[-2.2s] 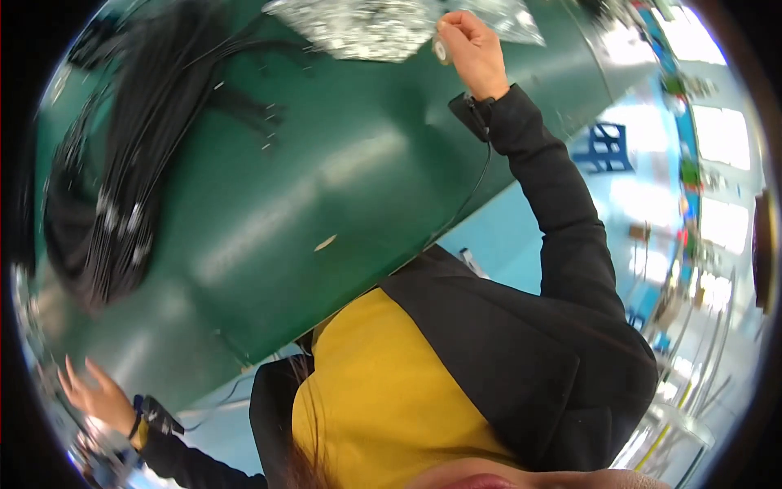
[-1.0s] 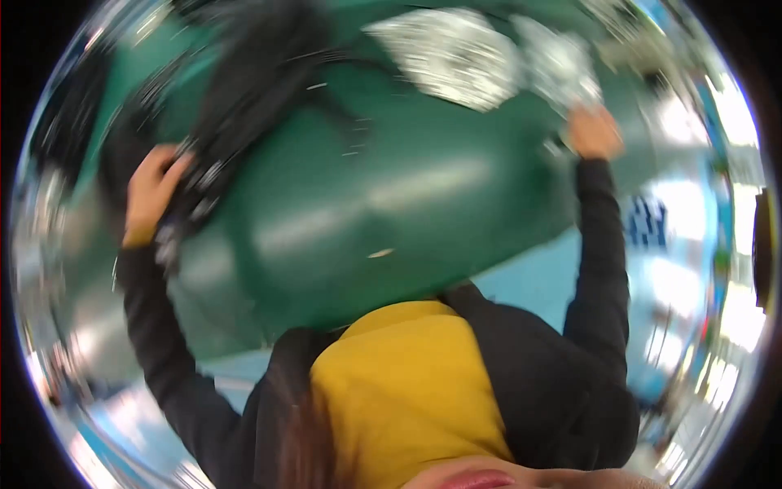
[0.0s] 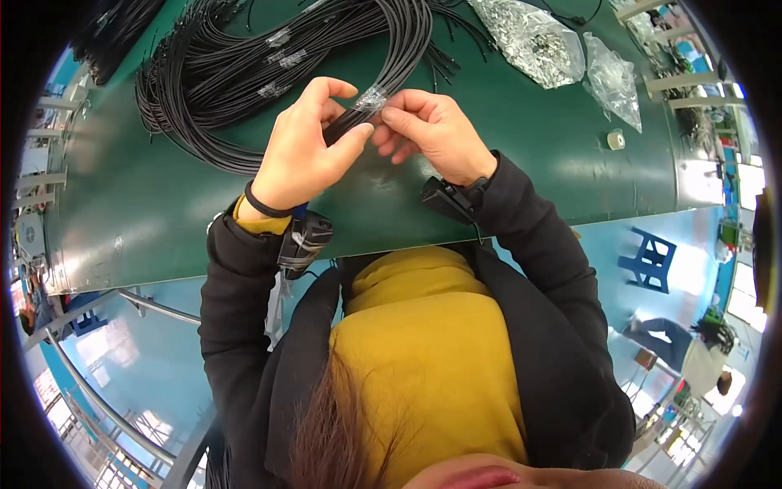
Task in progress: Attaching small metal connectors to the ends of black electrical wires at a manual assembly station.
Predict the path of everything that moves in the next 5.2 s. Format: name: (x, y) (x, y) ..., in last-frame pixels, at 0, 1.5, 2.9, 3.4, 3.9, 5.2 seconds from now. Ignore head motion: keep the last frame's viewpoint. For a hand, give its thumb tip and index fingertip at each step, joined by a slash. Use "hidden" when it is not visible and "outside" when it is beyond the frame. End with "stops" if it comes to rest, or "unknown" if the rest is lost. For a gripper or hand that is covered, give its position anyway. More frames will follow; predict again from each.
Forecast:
bundle of black wires: (275, 161) (292, 187) (308, 190) (256, 245) (244, 170) (253, 173)
piece of clear plastic wrap: (370, 100) (384, 31) hidden hidden hidden hidden
left hand: (363, 126)/(352, 97) (358, 174)/(346, 137) (352, 184)/(338, 170) (291, 250)/(277, 233) (192, 180)/(196, 163) (143, 184)/(140, 194)
right hand: (386, 113)/(373, 122) (423, 33)/(407, 29) (499, 70)/(484, 23) (414, 39)/(384, 27) (610, 121)/(606, 113) (513, 165)/(513, 145)

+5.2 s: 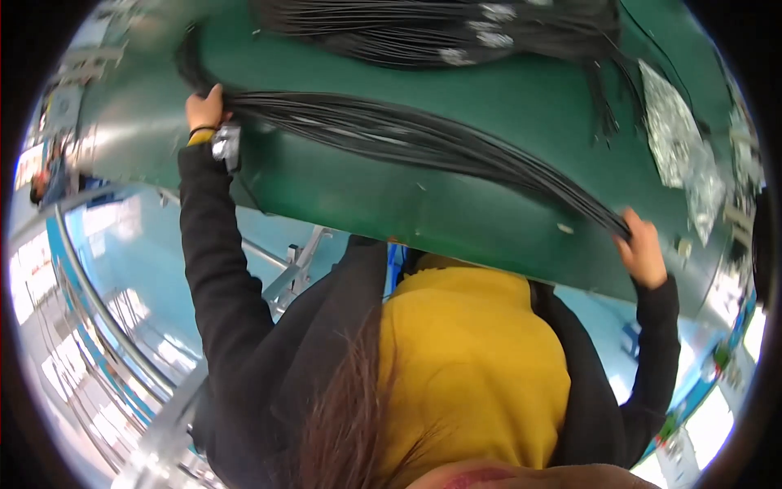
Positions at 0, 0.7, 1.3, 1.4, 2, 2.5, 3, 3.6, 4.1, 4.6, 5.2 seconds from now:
bundle of black wires: (379, 130) (476, 164) (491, 161) (497, 163) (528, 171) (548, 183) (523, 192) (580, 207) (564, 215) (509, 191) (476, 176)
handful of small metal connectors: hidden hidden hidden hidden hidden hidden (664, 116) (619, 262) (618, 264) (629, 255) (630, 259)
left hand: (218, 87)/(211, 97) (456, 161)/(478, 139) (474, 134)/(479, 116) (478, 135)/(481, 118) (501, 182)/(509, 175) (529, 217)/(551, 202) (552, 220)/(562, 214) (580, 241)/(593, 236) (593, 239)/(600, 236) (544, 203)/(550, 193) (451, 197)/(449, 185)
right hand: (614, 236)/(623, 222) (601, 222)/(614, 211) (528, 187)/(538, 177) (549, 190)/(557, 183) (666, 139)/(666, 136) (643, 107)/(643, 105) (679, 128)/(673, 122) (626, 241)/(621, 234) (624, 247)/(619, 248) (635, 240)/(630, 243) (638, 245)/(632, 244)

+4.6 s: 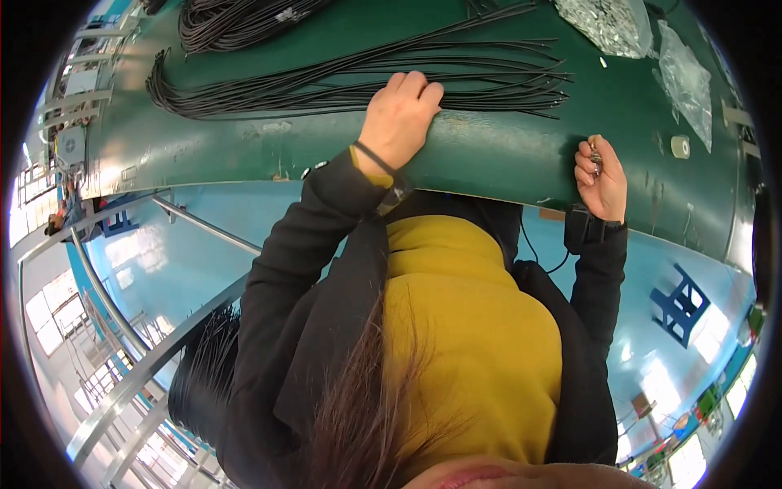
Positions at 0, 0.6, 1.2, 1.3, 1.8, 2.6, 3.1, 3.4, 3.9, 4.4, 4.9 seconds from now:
bundle of black wires: (342, 88) (337, 96) (370, 96) (383, 96) (417, 91) (429, 95) (429, 95) (429, 95) (429, 95) (395, 82) (354, 30)
handful of small metal connectors: (595, 160) (599, 166) (599, 166) (595, 165) (587, 180) (586, 174) (588, 176) (586, 176) (559, 173) (556, 170) (548, 101)
single black wire: hidden hidden hidden hidden hidden hidden (411, 148) (413, 147) (415, 151) (404, 148) (360, 94)
left hand: (437, 107)/(436, 93) (331, 127)/(322, 115) (486, 153)/(496, 140) (478, 142)/(491, 131) (479, 156)/(496, 148) (533, 149)/(537, 148) (541, 165)/(540, 159) (541, 168)/(538, 162) (539, 173)/(541, 163) (407, 121)/(403, 63) (360, 56)/(366, 13)
right hand: (598, 139)/(592, 144) (605, 146)/(596, 146) (607, 145)/(597, 144) (605, 144)/(594, 140) (592, 150)/(580, 147) (581, 161)/(574, 157) (576, 166)/(571, 161) (576, 168)/(570, 164) (551, 166)/(543, 165) (547, 161)/(540, 160) (542, 94)/(536, 98)

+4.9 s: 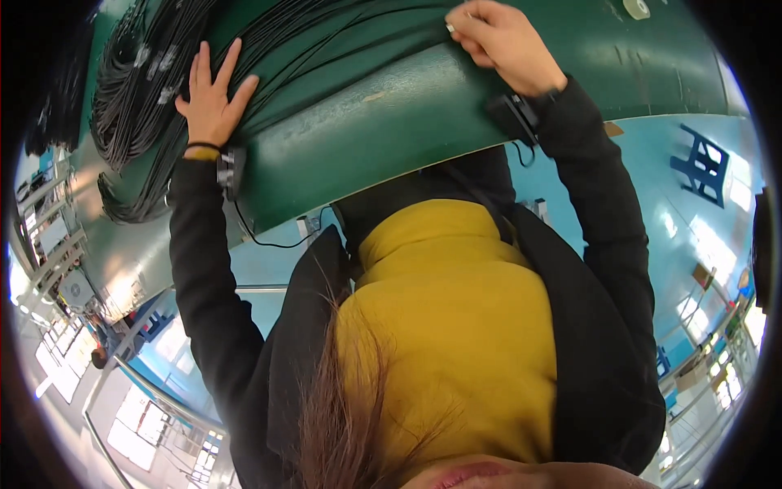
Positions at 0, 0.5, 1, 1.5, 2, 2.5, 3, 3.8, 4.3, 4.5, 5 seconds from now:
bundle of black wires: (244, 61) (229, 69) (245, 58) stops
handful of small metal connectors: (467, 24) (476, 7) (495, 70) (510, 98) hidden hidden hidden hidden (526, 72) (521, 71) (520, 65)
single black wire: (271, 123) (252, 99) (260, 132) (291, 134) (293, 131) (291, 136) (309, 139) (276, 161) (288, 160) stops
single black wire: hidden hidden hidden (270, 94) (270, 94) (270, 94) (270, 94) (281, 113) (303, 128) (305, 128) (309, 129)
left hand: (260, 83)/(241, 43) (248, 90)/(223, 66) (422, 74)/(418, 43) (454, 85)/(456, 74) (451, 91)/(454, 87) (454, 88)/(456, 75) (277, 152)/(275, 149) (398, 32)/(395, 25) (449, 61)/(450, 53) (450, 66)/(453, 59) (449, 78)/(454, 72)
right hand: (455, 20)/(452, 27) outside (462, 40)/(456, 44) (490, 65)/(470, 67) (474, 76)/(460, 69) (471, 72)/(467, 80) (515, 60)/(512, 65) (514, 71)/(516, 74) (517, 39)/(501, 43) (514, 37)/(498, 46) (496, 44)/(489, 60)

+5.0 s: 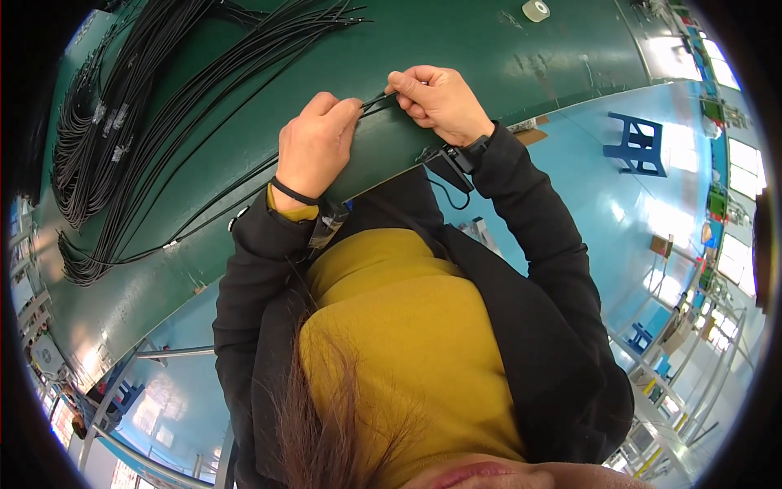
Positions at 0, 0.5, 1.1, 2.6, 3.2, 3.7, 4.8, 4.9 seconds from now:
handful of small metal connectors: (418, 88) (416, 84) (416, 84) hidden (401, 110) hidden (401, 66) (409, 62)
single black wire: (238, 181) (238, 183) (235, 185) (231, 203) (230, 205) (230, 203) (229, 177) (224, 176)
left hand: (355, 114)/(358, 108) (339, 121)/(343, 114) (338, 122)/(344, 111) (362, 107)/(354, 109) (351, 110)/(348, 104) (355, 114)/(354, 108) (184, 214)/(182, 210) (172, 228)/(169, 223)
right hand: (393, 74)/(390, 90) (376, 79)/(387, 95) (376, 78)/(381, 92) (351, 83)/(361, 96) (383, 77)/(373, 86) (372, 77)/(370, 90) (382, 64)/(392, 64) (386, 64)/(395, 63)

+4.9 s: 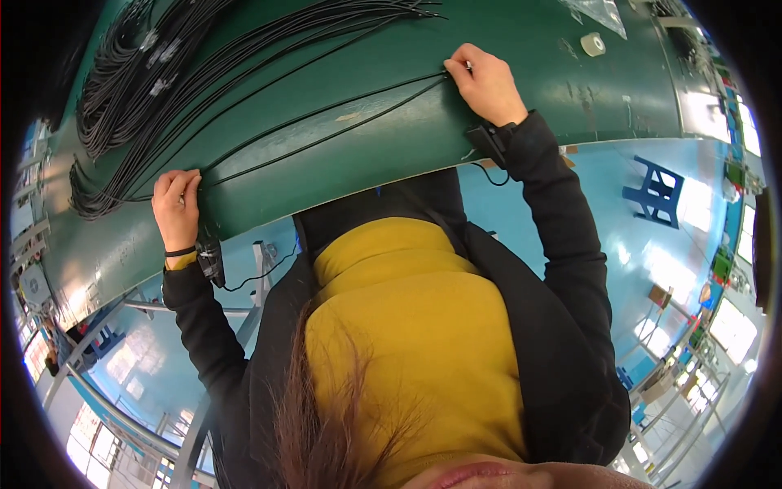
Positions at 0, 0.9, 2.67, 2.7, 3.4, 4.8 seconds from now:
handful of small metal connectors: (469, 66) hidden (463, 80) (463, 81) (451, 70) hidden
single black wire: (269, 163) (240, 178) (244, 183) stops
single black wire: (269, 132) (220, 175) (246, 175) stops
single black wire: (242, 99) (242, 99) (253, 138) (254, 140) (256, 145) (260, 142)
left hand: (196, 177)/(194, 171) (192, 194)/(191, 185) (403, 71)/(410, 63) (404, 72)/(410, 65) (404, 79)/(409, 74) (416, 77)/(420, 69)
right hand: (447, 63)/(455, 63) (431, 99)/(425, 94) (445, 55)/(437, 55) (444, 56)/(436, 57) (435, 69)/(431, 73) (449, 65)/(439, 67)

